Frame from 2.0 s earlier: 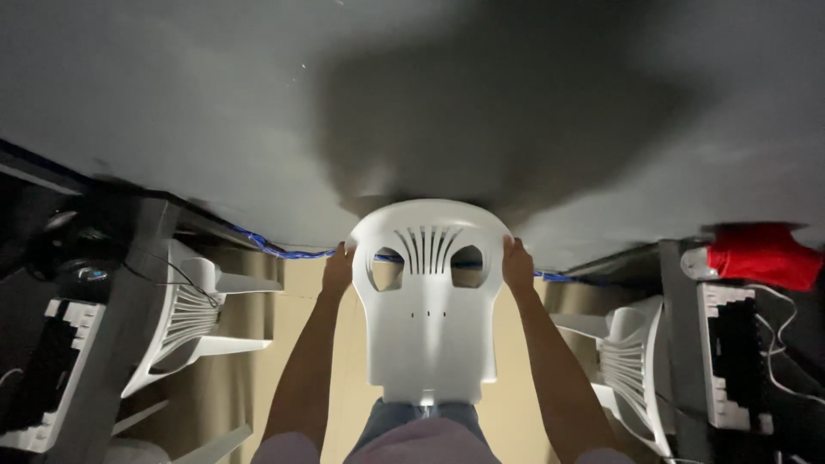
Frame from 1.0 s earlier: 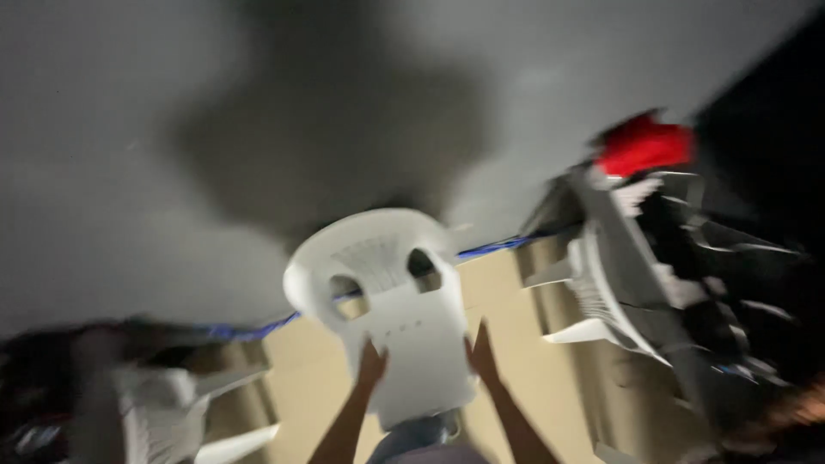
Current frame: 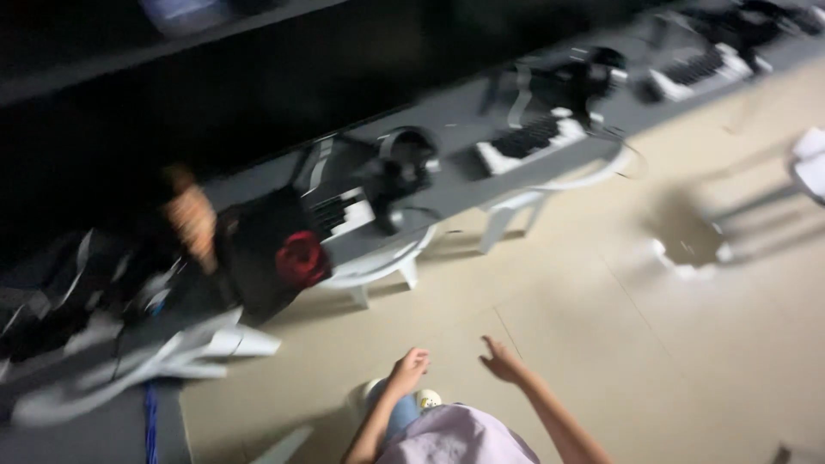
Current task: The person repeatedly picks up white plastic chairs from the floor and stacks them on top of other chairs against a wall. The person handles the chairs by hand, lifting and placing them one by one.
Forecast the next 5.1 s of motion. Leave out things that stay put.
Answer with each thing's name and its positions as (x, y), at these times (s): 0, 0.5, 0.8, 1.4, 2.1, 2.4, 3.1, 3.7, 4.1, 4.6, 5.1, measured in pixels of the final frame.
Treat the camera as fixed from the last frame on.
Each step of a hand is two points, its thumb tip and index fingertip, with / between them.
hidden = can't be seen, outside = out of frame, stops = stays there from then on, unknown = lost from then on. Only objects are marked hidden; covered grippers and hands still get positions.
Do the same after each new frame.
white plastic chair: (802, 174) (802, 174) (802, 174) (802, 174) (802, 174) (824, 198) (815, 211) outside outside outside outside
left hand: (427, 358)/(426, 352) (520, 274)/(523, 276) (622, 244)/(623, 249) (761, 181)/(757, 188) outside outside outside outside outside outside outside
right hand: (479, 358)/(482, 336) (597, 322)/(612, 313) (668, 293)/(685, 291) (816, 277)/(824, 284) outside outside outside outside outside outside (746, 364)/(711, 369)

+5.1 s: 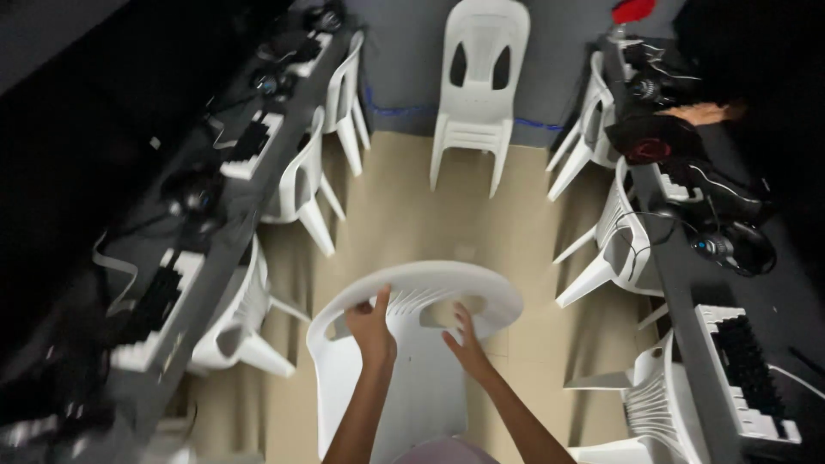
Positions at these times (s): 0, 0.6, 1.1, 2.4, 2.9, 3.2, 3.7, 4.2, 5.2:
white plastic chair: (406, 348) (413, 266) (447, 156) (486, 14) (483, 31) (482, 55) (484, 166) stops
left hand: (386, 289)/(368, 282) (381, 201)/(372, 195) (403, 101)/(408, 99) outside outside (469, 4)/(470, 12) (474, 13)/(474, 23) (472, 37)/(473, 47) (528, 164)/(526, 173)
right hand: (443, 332)/(456, 305) (458, 227)/(457, 223) (493, 118)/(495, 116) outside outside (511, 10)/(511, 15) (502, 33)/(502, 35) (495, 38)/(497, 40) (506, 199)/(516, 202)

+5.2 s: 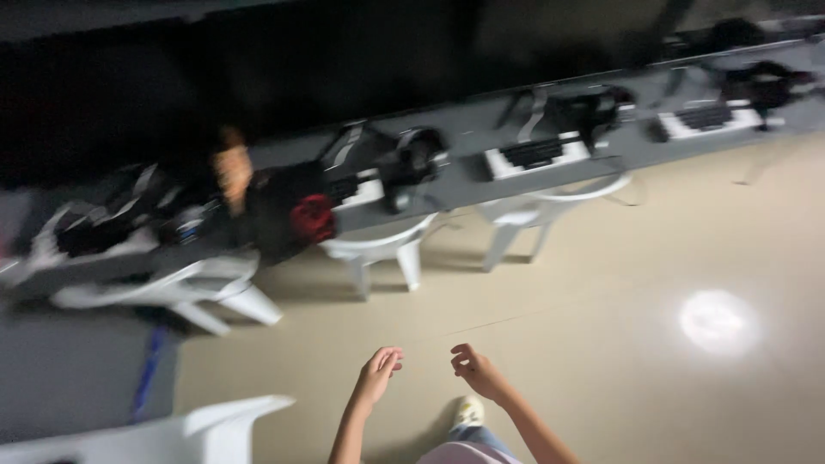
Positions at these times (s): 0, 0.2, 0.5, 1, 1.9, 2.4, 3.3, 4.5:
white plastic chair: (535, 211) (535, 211) (535, 211) (535, 211) (533, 228) (526, 256) (542, 313) (537, 337)
left hand: (394, 354)/(401, 353) (464, 330)/(470, 329) (547, 299)/(554, 306) (557, 220)/(562, 225) (549, 218)/(552, 221) (557, 280)/(557, 282) (571, 366)/(567, 368) (568, 429)/(559, 423)
right hand: (457, 368)/(453, 352) (516, 345)/(512, 331) (589, 308)/(586, 301) (611, 237)/(610, 232) (608, 212)/(595, 200) (610, 273)/(599, 257) (539, 308)/(523, 307) (522, 318)/(505, 314)

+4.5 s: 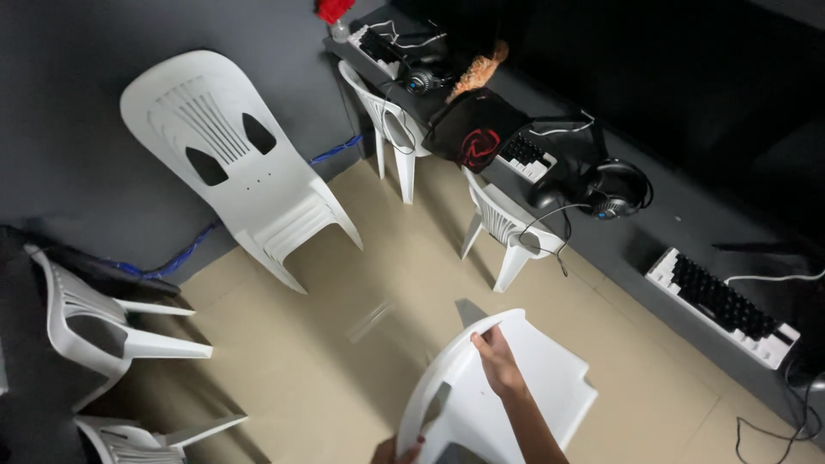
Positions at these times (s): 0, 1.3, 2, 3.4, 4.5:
white plastic chair: (490, 393) (289, 211) (217, 143) (238, 165) (238, 165)
left hand: (413, 441)/(416, 433) (126, 246)/(133, 239) (46, 112)/(53, 116) (149, 139)/(150, 137) (338, 153)/(344, 155)
right hand: (473, 336)/(472, 324) (265, 112)/(276, 71) (180, 22)/(188, 0) (205, 98)/(212, 100) (389, 166)/(396, 161)

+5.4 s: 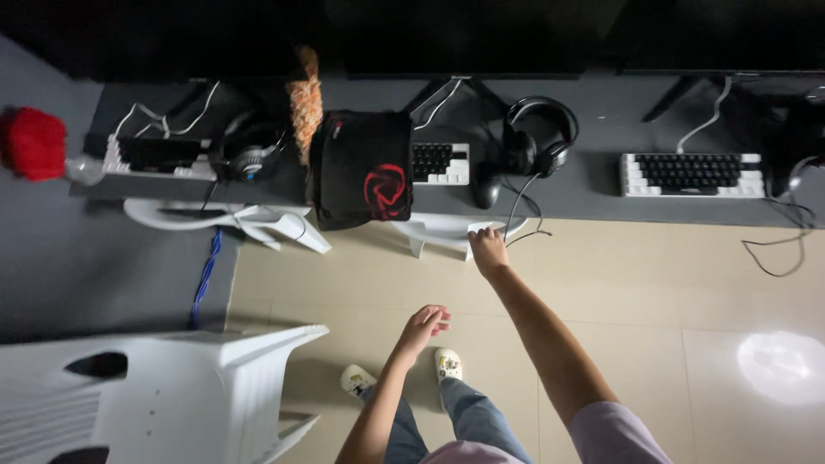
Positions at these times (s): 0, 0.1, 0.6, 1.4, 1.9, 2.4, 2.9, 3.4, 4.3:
white plastic chair: (451, 232) (453, 234) (452, 292) (443, 368) (449, 416) (463, 440) outside outside outside
left hand: (439, 310)/(447, 311) (438, 313)/(447, 315) (426, 351)/(424, 343) (401, 415)/(395, 397) outside/(396, 457) outside outside outside outside
right hand: (477, 242)/(474, 234) (473, 246)/(470, 240) (432, 348)/(429, 333) (403, 426)/(391, 406) (369, 390)/(377, 371) (403, 404)/(407, 384) (432, 418)/(428, 394) outside outside

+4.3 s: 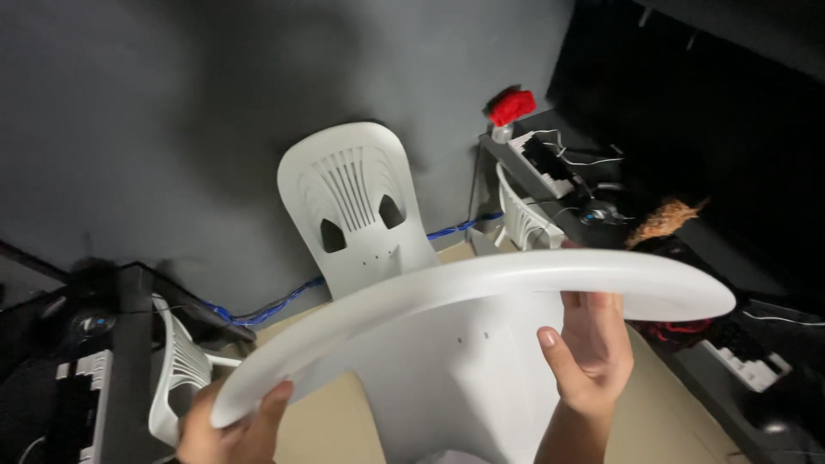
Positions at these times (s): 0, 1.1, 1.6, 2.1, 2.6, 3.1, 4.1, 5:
white plastic chair: (470, 342) (376, 213) (372, 201) (367, 204) (363, 206) (351, 202) (363, 224) (372, 224)
left hand: (286, 390)/(267, 371) (278, 152)/(267, 148) (286, 111)/(277, 111) (270, 119)/(257, 120) (265, 114)/(255, 120) (242, 93)/(229, 101) (307, 198)/(286, 187) (452, 263)/(454, 258)
right hand: (542, 327)/(590, 270) (398, 126)/(407, 95) (381, 102)/(384, 89) (362, 122)/(373, 101) (353, 114)/(355, 125) (343, 100)/(348, 111) (366, 177)/(366, 170) (481, 257)/(483, 250)

